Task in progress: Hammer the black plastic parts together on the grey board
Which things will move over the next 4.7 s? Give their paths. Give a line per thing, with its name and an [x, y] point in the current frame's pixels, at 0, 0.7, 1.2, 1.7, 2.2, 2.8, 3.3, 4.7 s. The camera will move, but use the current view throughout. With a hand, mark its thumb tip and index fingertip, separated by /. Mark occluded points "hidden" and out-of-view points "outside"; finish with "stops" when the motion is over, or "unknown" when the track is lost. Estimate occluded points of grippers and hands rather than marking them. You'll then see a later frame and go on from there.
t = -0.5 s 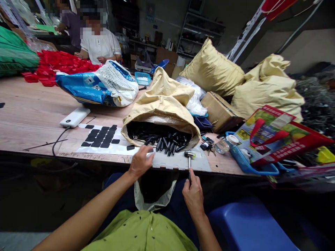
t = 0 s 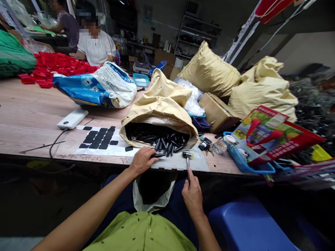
small mallet with black grip: [188, 168] [167, 167] [166, 168] [181, 169] [187, 173] stops
black plastic part: [158, 155] [158, 157] [157, 157] [159, 159] [160, 159] [160, 162] [160, 168] [158, 175]
left hand: [156, 156]/[155, 154] [159, 159]/[158, 156] [159, 159]/[158, 156] [156, 162]/[158, 157] [159, 161]/[158, 158] [162, 164]/[164, 165] [163, 168]/[164, 165] [161, 174]/[161, 171]
right hand: [188, 180]/[189, 167] [169, 180]/[169, 167] [168, 180]/[169, 167] [179, 178]/[183, 169] [187, 169]/[189, 170] [166, 171]/[159, 174] [163, 177]/[159, 182] [158, 184]/[157, 188]

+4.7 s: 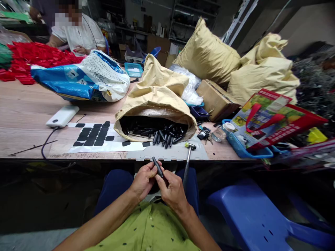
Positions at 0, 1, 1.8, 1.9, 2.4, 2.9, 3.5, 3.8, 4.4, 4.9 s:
small mallet with black grip: [187, 164] [187, 164] [187, 164] [187, 164] [188, 163] [180, 164] [168, 159] [175, 160] [170, 159] [165, 160]
black plastic part: [158, 167] [156, 170] [161, 175] [161, 175] [155, 152] stops
left hand: [160, 167]/[161, 164] [160, 170]/[157, 167] [159, 172]/[159, 173] [159, 175]/[160, 174] [155, 152]/[156, 150] [154, 152]/[155, 149] [153, 153]/[155, 150] [153, 151]/[155, 149] [155, 148]/[155, 150] [155, 148]/[156, 149]
right hand: [158, 176]/[157, 180] [161, 176]/[161, 181] [163, 179]/[162, 177] [163, 179]/[163, 178] [183, 162]/[189, 161] [178, 171]/[179, 164] [170, 165]/[167, 153] [176, 166]/[175, 155] [172, 165]/[171, 154] [168, 166]/[165, 154]

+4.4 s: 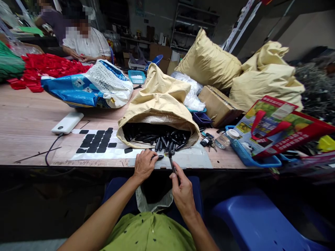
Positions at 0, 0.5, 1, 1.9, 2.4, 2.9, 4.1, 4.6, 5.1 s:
small mallet with black grip: [173, 167] [168, 169] [172, 168] [201, 164] [200, 165] [200, 166] [194, 167] [192, 164] [175, 168]
left hand: [157, 156]/[157, 157] [157, 155]/[158, 156] [156, 155]/[157, 157] [157, 158]/[158, 157] [157, 191]/[162, 187] [173, 150]/[171, 149] [164, 160]/[164, 157] stops
right hand: [174, 174]/[173, 162] [170, 175]/[168, 162] [172, 174]/[172, 160] [198, 169]/[200, 160] [199, 169]/[200, 161] [199, 170]/[201, 161] [192, 168]/[194, 160] [191, 173]/[193, 162] [175, 179]/[175, 166]

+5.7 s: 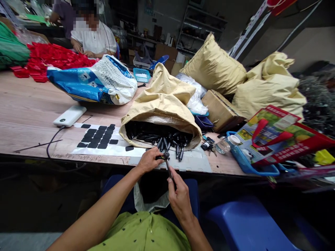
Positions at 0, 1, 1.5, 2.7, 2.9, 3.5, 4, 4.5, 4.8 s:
small mallet with black grip: [169, 171] [198, 170] [196, 167] stops
black plastic part: [161, 158] [164, 156] [166, 166] hidden hidden hidden hidden hidden hidden
black plastic part: hidden hidden hidden hidden hidden hidden hidden [147, 140] [159, 156]
left hand: [163, 160]/[165, 158] [162, 156]/[166, 155] [165, 167]/[167, 167] [159, 204]/[156, 208] [158, 205]/[156, 208] [157, 211]/[158, 209] [154, 143]/[155, 139] [153, 142]/[150, 140] [161, 157]/[159, 152]
right hand: [172, 179]/[170, 166] [196, 174]/[198, 165] [194, 170]/[197, 161] stops

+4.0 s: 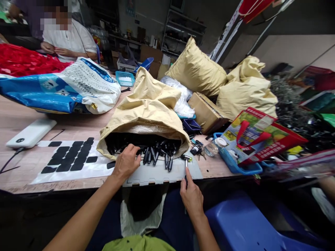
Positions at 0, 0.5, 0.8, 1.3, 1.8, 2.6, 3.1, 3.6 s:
small mallet with black grip: [186, 173] [184, 173] [186, 173] hidden hidden [163, 183] [188, 176] [187, 176]
black plastic part: hidden [131, 153] [146, 169] [141, 172] [148, 170] stops
left hand: [139, 154]/[140, 150] [137, 155]/[134, 153] [147, 170]/[145, 165] [143, 174]/[143, 171] [149, 174]/[150, 168] [149, 173]/[150, 168] [148, 168]/[149, 168] [148, 167]/[148, 170]

